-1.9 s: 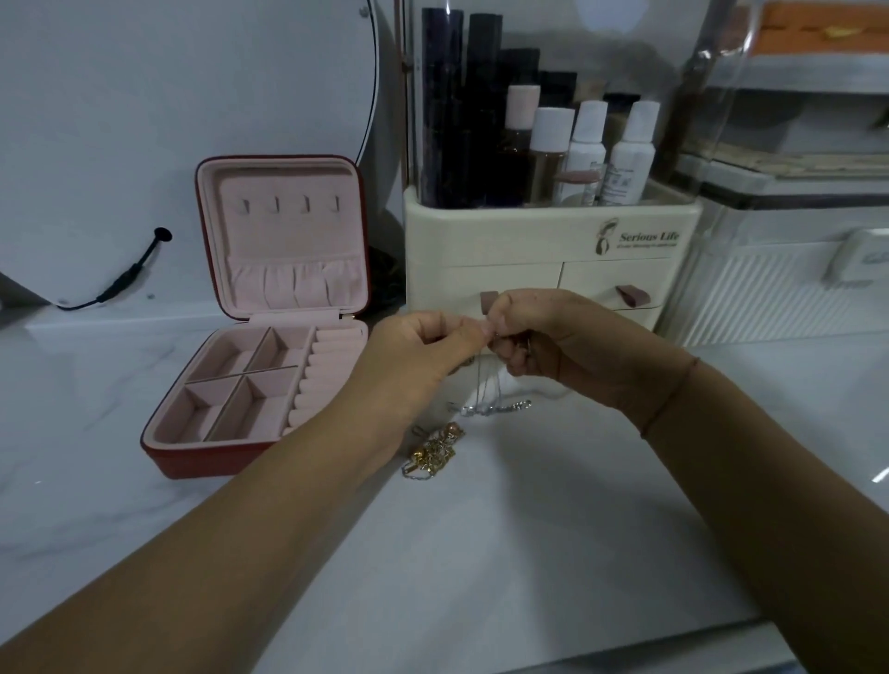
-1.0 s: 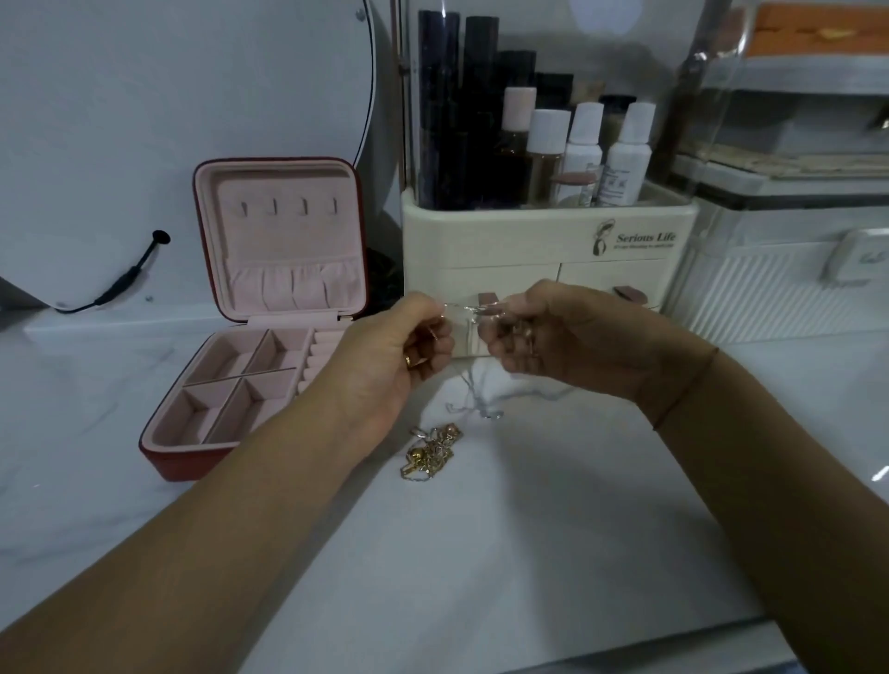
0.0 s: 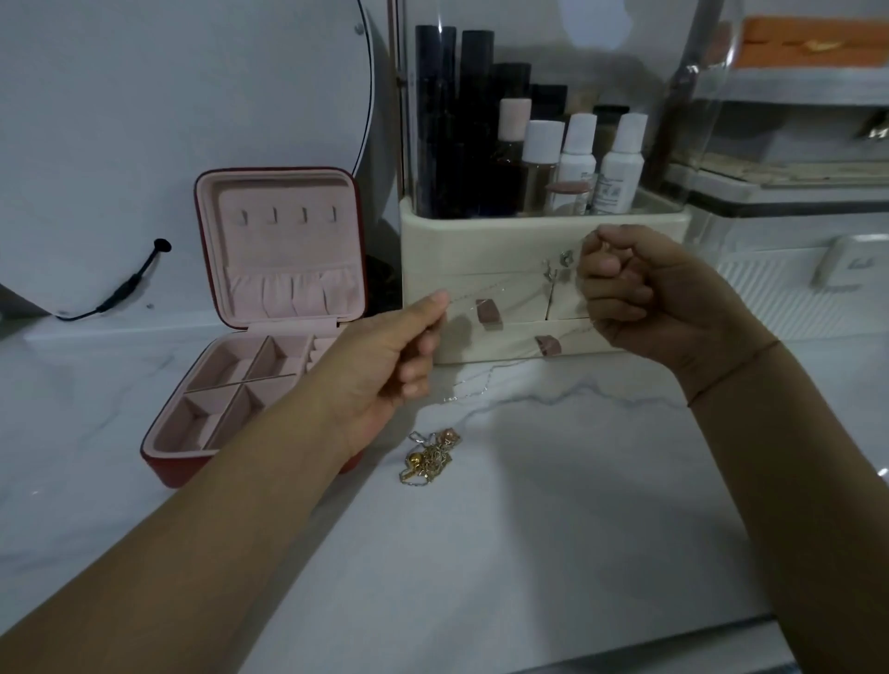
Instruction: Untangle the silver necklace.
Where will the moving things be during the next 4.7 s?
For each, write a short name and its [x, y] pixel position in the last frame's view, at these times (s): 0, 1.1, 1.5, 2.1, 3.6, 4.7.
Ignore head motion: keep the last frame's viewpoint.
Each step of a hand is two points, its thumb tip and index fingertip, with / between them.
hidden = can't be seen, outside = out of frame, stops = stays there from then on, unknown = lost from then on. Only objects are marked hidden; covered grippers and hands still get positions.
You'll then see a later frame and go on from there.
silver necklace with large pendant: [556, 272] [526, 350] [509, 337] [511, 321] [473, 380] [521, 322]
silver necklace with small pendant: [469, 333] [473, 398] [445, 399] [441, 398] [431, 388] [465, 357]
left hand: [451, 300]/[448, 323] [494, 334]/[500, 346] [453, 310]/[473, 317] [425, 296]/[437, 281] [446, 298]/[455, 281] [415, 298]/[425, 280]
right hand: [595, 233]/[599, 244] [509, 298]/[513, 317] [538, 276]/[545, 292] [572, 247]/[579, 260] [498, 328]/[488, 327] [565, 233]/[564, 248]

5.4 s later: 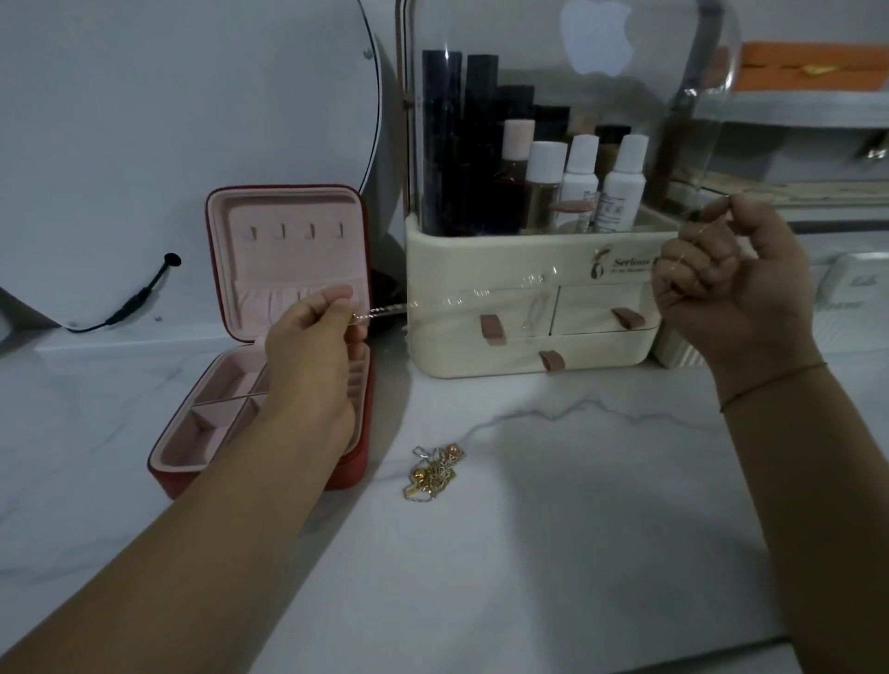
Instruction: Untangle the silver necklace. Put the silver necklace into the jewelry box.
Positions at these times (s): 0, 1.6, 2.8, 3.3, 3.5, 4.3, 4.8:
silver necklace with large pendant: [597, 267] [838, 305] [634, 354] [653, 447] [682, 461] [663, 515] [686, 530]
silver necklace with small pendant: [438, 302] [384, 340] hidden hidden hidden hidden hidden
left hand: [344, 302]/[354, 285] [300, 287]/[313, 265] [597, 371]/[602, 379] [615, 360]/[607, 373] [637, 363]/[611, 373] [546, 370]/[552, 370] [569, 384]/[568, 379]
right hand: [721, 199]/[720, 211] [877, 294]/[887, 314] [563, 279]/[582, 269] [600, 396]/[587, 387] [611, 400]/[602, 432] [675, 569]/[676, 568] [688, 576]/[694, 556]

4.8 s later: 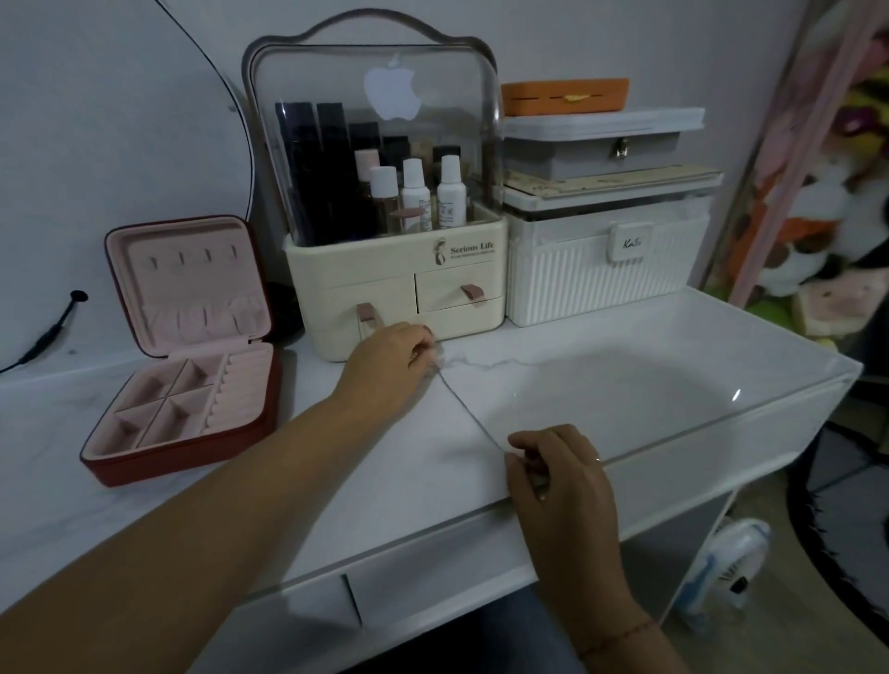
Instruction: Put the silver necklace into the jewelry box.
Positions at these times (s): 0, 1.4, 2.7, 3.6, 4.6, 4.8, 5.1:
silver necklace with small pendant: hidden [347, 374] [359, 309] [308, 256] [407, 385] [415, 408] [422, 422]
left hand: [431, 347]/[433, 345] [307, 310]/[330, 323] [339, 137]/[350, 152] [334, 107]/[344, 120] [355, 263]/[355, 253] [371, 298]/[375, 291] [374, 319]/[385, 311]
right hand: [509, 459]/[509, 443] [358, 320]/[358, 328] [364, 246]/[333, 271] [361, 383]/[359, 372] [439, 480]/[438, 481] [455, 479]/[448, 479] [454, 480]/[450, 481]

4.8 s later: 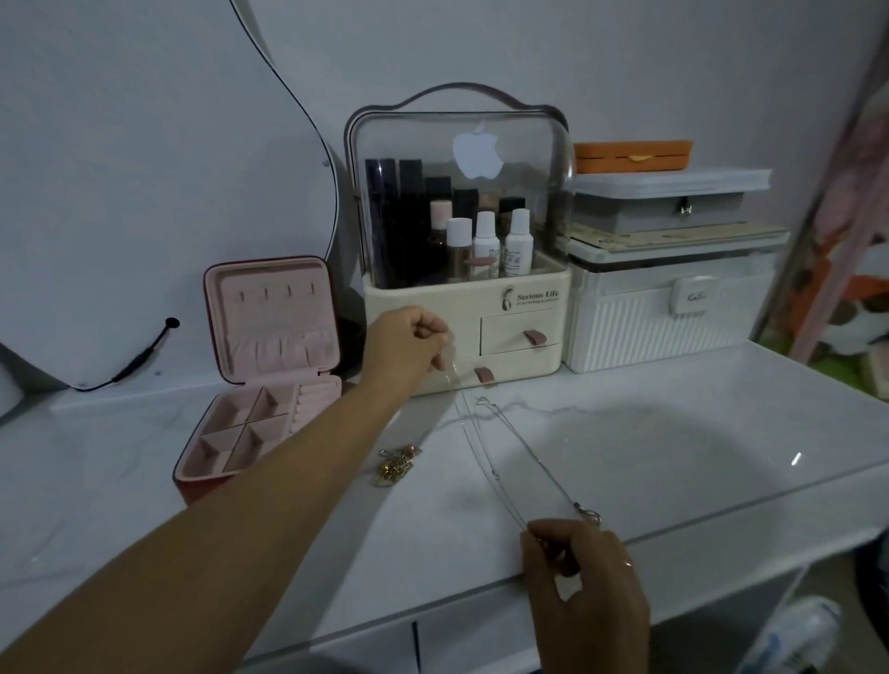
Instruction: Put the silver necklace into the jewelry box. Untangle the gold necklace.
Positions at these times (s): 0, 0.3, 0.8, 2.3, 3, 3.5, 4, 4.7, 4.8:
silver necklace with small pendant: [485, 452] [489, 466] [490, 476] [485, 469] stops
tangled gold necklace: [396, 464] [396, 464] [396, 464] hidden [422, 378] [414, 389] [410, 402] [409, 412] [411, 411]
left hand: [441, 340]/[445, 333] [441, 359]/[452, 352] [456, 403]/[467, 386] [365, 369]/[385, 390] [426, 378]/[430, 375] [406, 372]/[410, 380] [394, 355]/[403, 378] [389, 348]/[421, 339] [375, 335]/[409, 331]
right hand: [532, 531]/[523, 530] [528, 530]/[522, 531] [537, 548]/[525, 525] [373, 455]/[384, 454] [425, 354]/[413, 351] [427, 381]/[410, 384] [422, 399]/[414, 395] [409, 407]/[407, 417] [411, 403]/[407, 412]

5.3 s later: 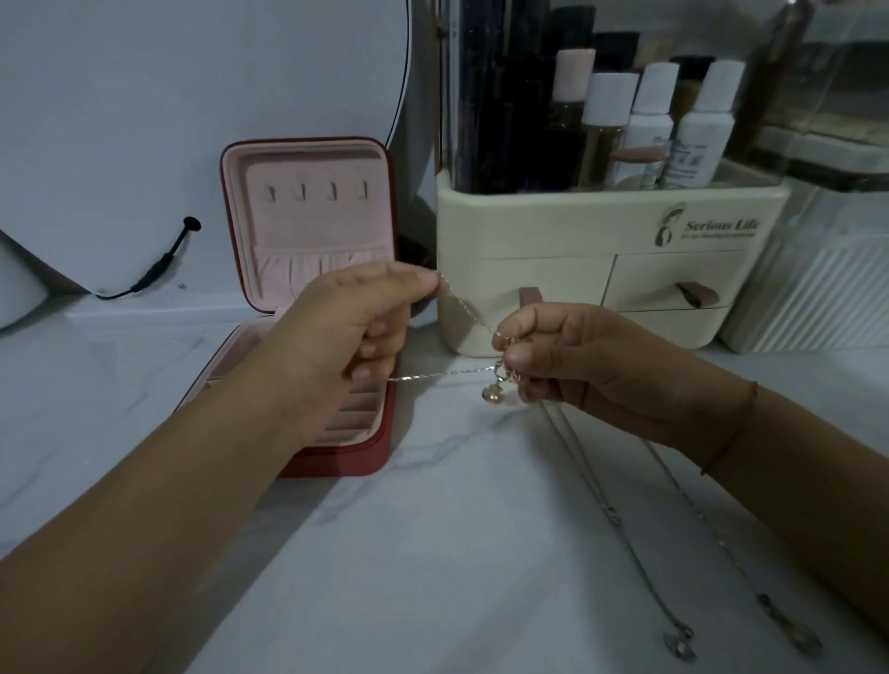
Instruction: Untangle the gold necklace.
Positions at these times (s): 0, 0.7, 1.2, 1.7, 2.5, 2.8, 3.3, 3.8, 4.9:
tangled gold necklace: [492, 368] [507, 370] [494, 366] [476, 369] [539, 288] [515, 327] [509, 346] [507, 355] [494, 359]
left hand: [432, 285]/[443, 296] [511, 336]/[508, 345] [502, 339]/[505, 343] [514, 311]/[502, 332] [472, 317]/[503, 335] [509, 361]/[514, 330] [502, 327]/[507, 342] [499, 311]/[501, 328] [489, 363]/[500, 339]
right hand: [508, 364]/[498, 352] [508, 335]/[497, 332] [500, 340]/[489, 320] [484, 386]/[477, 335] [558, 254]/[551, 282] [526, 296]/[522, 310] [509, 308]/[502, 332] [508, 326]/[497, 325] [503, 348]/[503, 336]

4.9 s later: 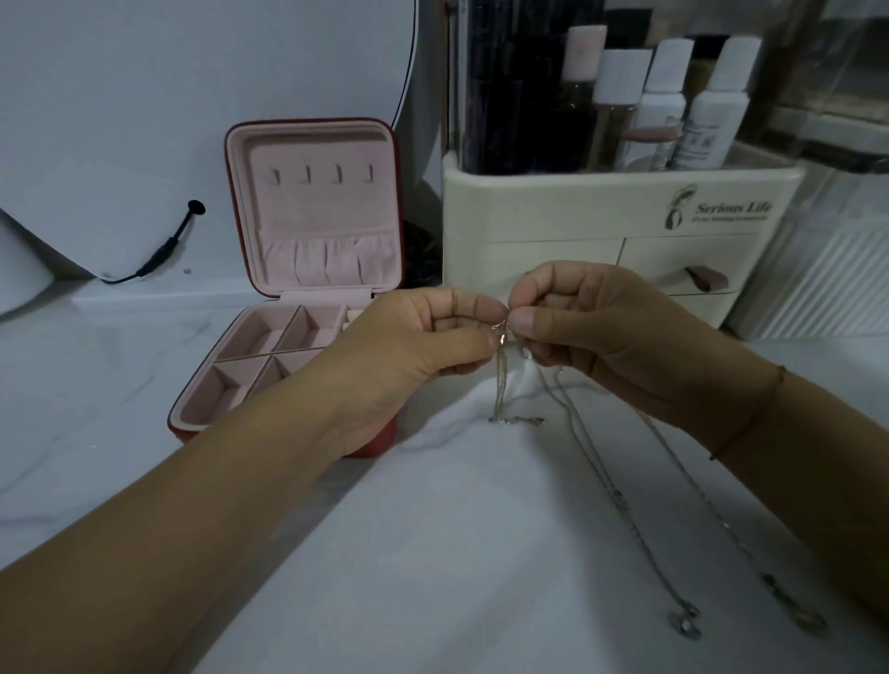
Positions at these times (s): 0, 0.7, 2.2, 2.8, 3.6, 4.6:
tangled gold necklace: [501, 342] [504, 327] [506, 338] [505, 337] [510, 327] [520, 286]
left hand: [496, 346]/[507, 322] [500, 333]/[497, 282] [498, 329]/[500, 307] [498, 330]/[500, 308] [476, 356]/[499, 364] [407, 272]/[423, 260]
right hand: [511, 330]/[510, 318] [509, 344]/[494, 342] [508, 343]/[518, 334] [504, 349]/[511, 336] [554, 303]/[564, 308] [544, 265]/[568, 298]

